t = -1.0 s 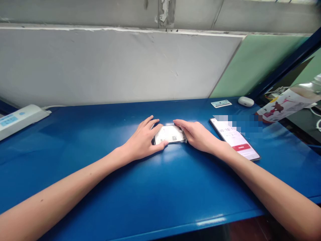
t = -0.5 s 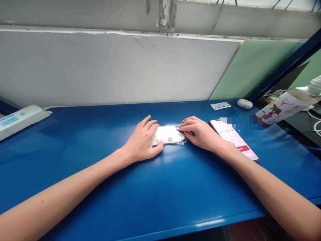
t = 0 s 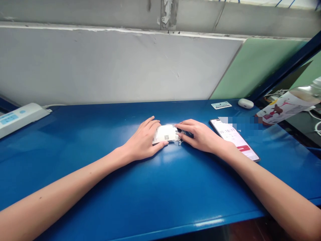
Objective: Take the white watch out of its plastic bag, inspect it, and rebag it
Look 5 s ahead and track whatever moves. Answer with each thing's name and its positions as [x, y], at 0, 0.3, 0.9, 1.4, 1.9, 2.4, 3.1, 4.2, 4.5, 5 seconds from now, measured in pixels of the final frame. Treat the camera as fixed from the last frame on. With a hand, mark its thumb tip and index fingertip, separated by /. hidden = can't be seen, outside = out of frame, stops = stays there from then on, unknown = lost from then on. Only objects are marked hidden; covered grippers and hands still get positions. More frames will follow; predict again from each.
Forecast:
white wristwatch: hidden hidden [179, 132] [182, 133] [186, 132] [184, 122] [184, 117] [168, 109] [167, 114] [166, 114]
clear plastic bag with white label: [167, 134] [167, 134] [168, 134] [168, 134] [167, 134] [167, 133] [167, 134] [159, 128] stops
left hand: [167, 143]/[163, 127] [167, 143]/[164, 128] [167, 143]/[163, 128] [167, 144]/[164, 128] [166, 144]/[163, 126] [166, 141]/[163, 127] [162, 134]/[157, 111] [177, 123]/[183, 132] [174, 126]/[184, 132] [171, 126]/[179, 134]
right hand: [179, 135]/[174, 128] [178, 139]/[173, 131] [183, 134]/[180, 133] [180, 140]/[175, 130] [180, 139]/[176, 132] [187, 124]/[183, 123] [190, 118]/[185, 115] [158, 103]/[158, 113] [162, 96]/[154, 109] [170, 94]/[153, 100]

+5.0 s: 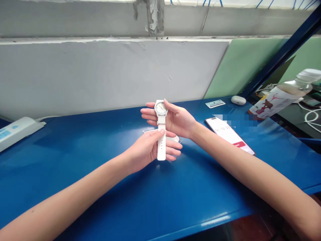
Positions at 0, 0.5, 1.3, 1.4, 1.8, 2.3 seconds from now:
white wristwatch: [161, 118] [161, 122] [164, 123] [163, 123] [163, 125] [170, 111]
left hand: [167, 129]/[175, 137] [168, 133]/[178, 140] [169, 132]/[176, 137] [169, 133]/[176, 138] [170, 135]/[178, 140] [160, 123]/[175, 128]
right hand: [163, 99]/[147, 106] [162, 101]/[145, 110] [159, 102]/[154, 106] [156, 106]/[147, 112] [156, 108]/[145, 113] [172, 96]/[163, 97]

